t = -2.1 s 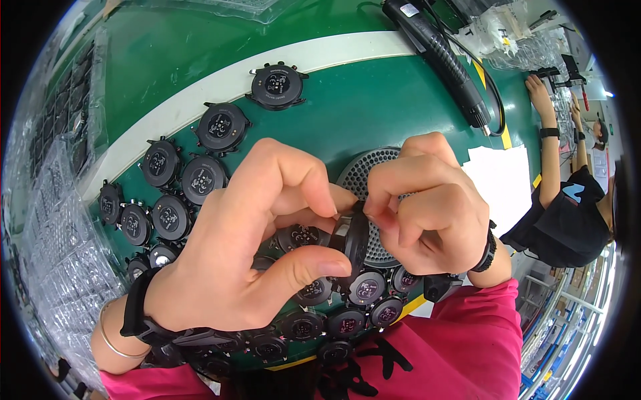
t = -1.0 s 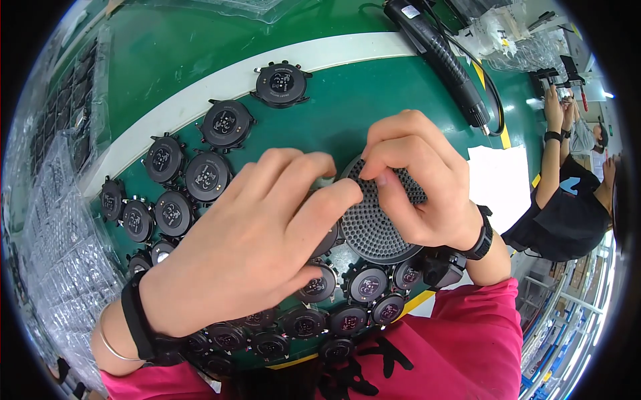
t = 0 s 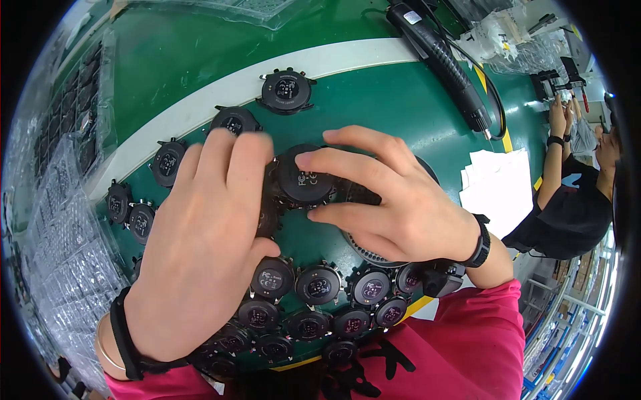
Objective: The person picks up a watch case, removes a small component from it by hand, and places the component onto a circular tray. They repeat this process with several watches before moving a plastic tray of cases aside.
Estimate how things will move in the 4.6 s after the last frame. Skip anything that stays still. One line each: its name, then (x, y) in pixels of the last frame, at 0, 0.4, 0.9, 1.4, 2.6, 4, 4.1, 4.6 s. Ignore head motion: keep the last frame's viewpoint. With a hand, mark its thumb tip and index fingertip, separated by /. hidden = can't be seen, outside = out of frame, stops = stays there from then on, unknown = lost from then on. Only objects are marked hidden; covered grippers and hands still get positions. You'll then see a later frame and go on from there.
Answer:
black round watch case: (306, 174) (340, 121) stops
black round watch case: (264, 220) (279, 209) (320, 211) (327, 203) (337, 211) (337, 204) (340, 204) (346, 212)
black round watch case: (303, 195) (334, 141) stops
left hand: (262, 239)/(270, 154) (260, 232)/(275, 193) (305, 242)/(333, 183) (331, 239)/(341, 165) (332, 255)/(349, 170) (330, 246)/(346, 160) (330, 247)/(346, 161) (333, 252)/(346, 167)
right hand: (357, 216)/(325, 212) (365, 184)/(348, 168) (367, 200)/(366, 177) (363, 204)/(362, 173) (370, 203)/(359, 172) (391, 186)/(378, 173) (391, 180)/(381, 166) (371, 191)/(375, 166)

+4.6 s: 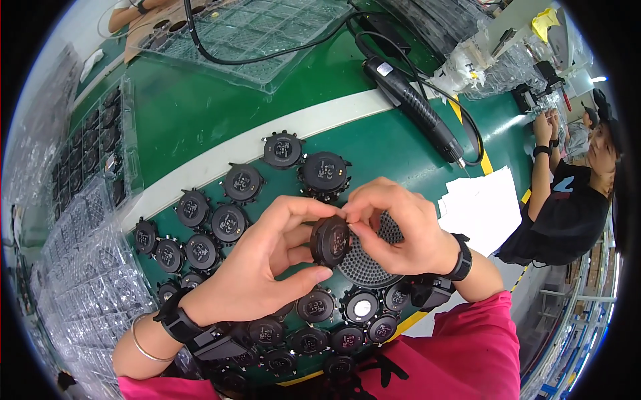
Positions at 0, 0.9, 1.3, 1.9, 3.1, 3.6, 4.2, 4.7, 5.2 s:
black round watch case: (332, 241) (331, 252) (327, 260) (319, 264) (311, 260) (309, 260) (339, 190) (323, 169) (324, 165)
silver-rimmed watch case with black back: (279, 302) (279, 302) (279, 302) (279, 302) (279, 302) (279, 302) (285, 277) (292, 252) (302, 237)
left hand: (324, 273)/(331, 207) (324, 264)/(341, 229) (317, 245)/(339, 237) (317, 229)/(333, 259) (304, 216)/(328, 270) (295, 209)/(331, 258) (311, 287)/(300, 262) (293, 271)/(304, 232) (315, 276)/(312, 200)
right hand: (356, 224)/(353, 205) (366, 235)/(363, 221) (354, 235)/(355, 226) (357, 238)/(353, 230) (360, 247)/(353, 235) (333, 278)/(319, 247) (354, 221)/(350, 170) (346, 204)/(339, 157) (339, 231)/(329, 204)

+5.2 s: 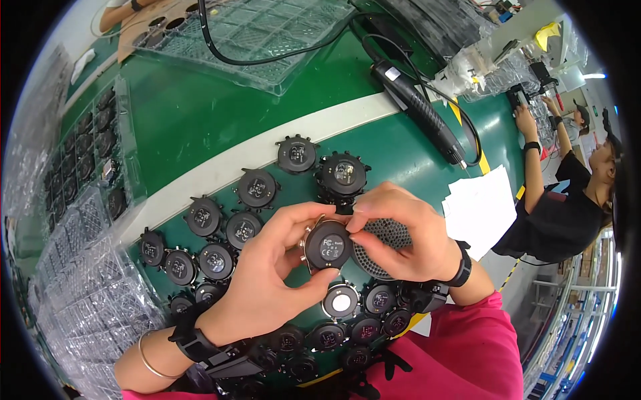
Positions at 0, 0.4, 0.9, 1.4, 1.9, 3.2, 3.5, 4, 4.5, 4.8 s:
silver-rimmed watch case with black back: (329, 245) (334, 253) (318, 234) (311, 238) (305, 262) (333, 256) (341, 261) (339, 278) (330, 255) (334, 272)
left hand: (336, 280)/(331, 207) (336, 289)/(336, 222) (306, 250)/(322, 190) (301, 227)/(331, 196) (313, 249)/(333, 225) (340, 294)/(335, 216) (343, 303)/(341, 228) (342, 310)/(337, 252) (346, 276)/(341, 233) (320, 247)/(355, 263)
right hand: (357, 236)/(353, 213) (360, 233)/(349, 221) (377, 240)/(366, 233) (369, 240)/(364, 231) (369, 236)/(365, 229) (361, 239)/(354, 229) (367, 255)/(364, 244) (359, 270)/(355, 263) (391, 241)/(382, 241) (375, 245)/(372, 246)

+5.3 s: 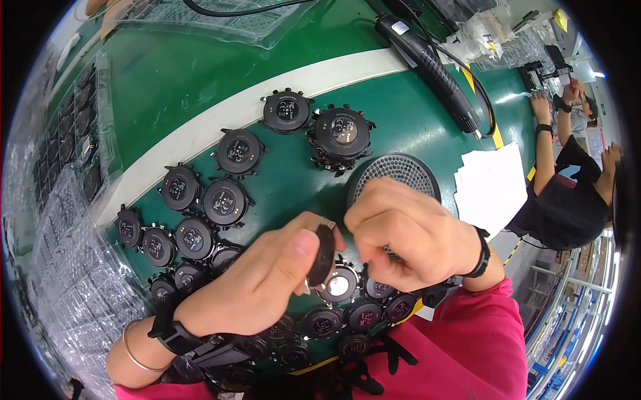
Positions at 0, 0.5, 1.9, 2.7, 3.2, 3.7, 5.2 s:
silver-rimmed watch case with black back: (322, 256) (326, 272) (331, 140) stops
metal-rimmed watch case with black back: (339, 283) (339, 283) (339, 283) (348, 279) (331, 251) (335, 246) (316, 236)
left hand: (310, 223)/(334, 257) (315, 214)/(335, 290) (328, 170)/(339, 91) (316, 309)/(342, 287) (323, 278)/(350, 228) (334, 277)/(349, 216) (325, 272)/(309, 207)
right hand: (366, 239)/(362, 241) (357, 246)/(353, 247) (374, 227)/(368, 221) (365, 238)/(349, 232) (370, 233)/(361, 212) (365, 227)/(356, 197) (347, 240)/(333, 221)

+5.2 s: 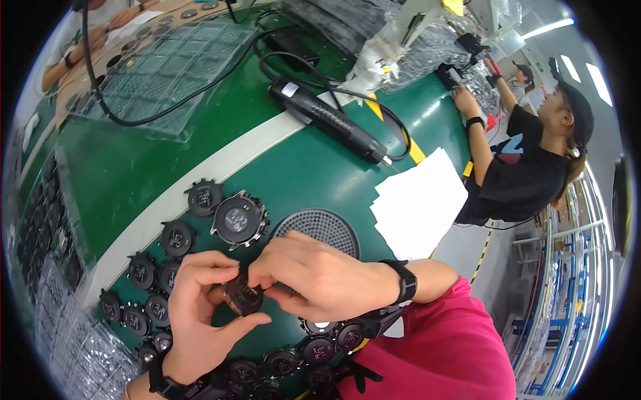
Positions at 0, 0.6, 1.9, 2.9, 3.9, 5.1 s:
metal-rimmed watch case with black back: (243, 294) (234, 297) hidden (248, 305) (258, 317) (247, 297)
left hand: (266, 320)/(234, 273) (261, 326)/(218, 275) (241, 296)/(247, 275) (266, 314)/(258, 275) (280, 327)/(264, 290) (260, 310)/(253, 277)
right hand: (277, 291)/(254, 281) (270, 297)/(258, 291) (264, 310)/(259, 295) (295, 283)/(278, 276) (280, 308)/(254, 298) (284, 273)/(264, 268)

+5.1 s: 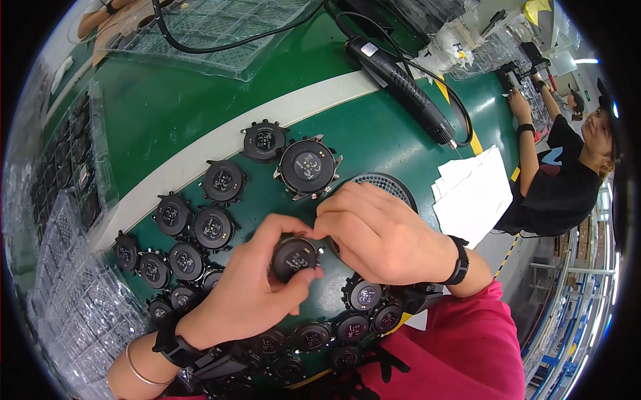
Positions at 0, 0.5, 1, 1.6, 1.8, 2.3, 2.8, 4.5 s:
silver-rimmed watch case with black back: (307, 166) (307, 166) (307, 166) (307, 166) (312, 169) (322, 178) (332, 175) (57, 187)
metal-rimmed watch case with black back: (295, 259) (279, 242) (282, 245) (290, 184) (312, 164) (321, 167) (332, 167) (51, 186)
left hand: (306, 275)/(305, 238) (293, 256)/(288, 215) (299, 271)/(289, 216) (288, 211)/(294, 127) (300, 197)/(322, 122) (305, 184)/(335, 136) (311, 187)/(340, 138) (66, 201)/(44, 174)
right hand: (341, 238)/(326, 229) (335, 264)/(319, 237) (346, 251)/(329, 238) (344, 236)/(339, 227) (333, 260)/(325, 251) (324, 288)/(312, 276) (323, 288)/(311, 277) (324, 272)/(315, 265)

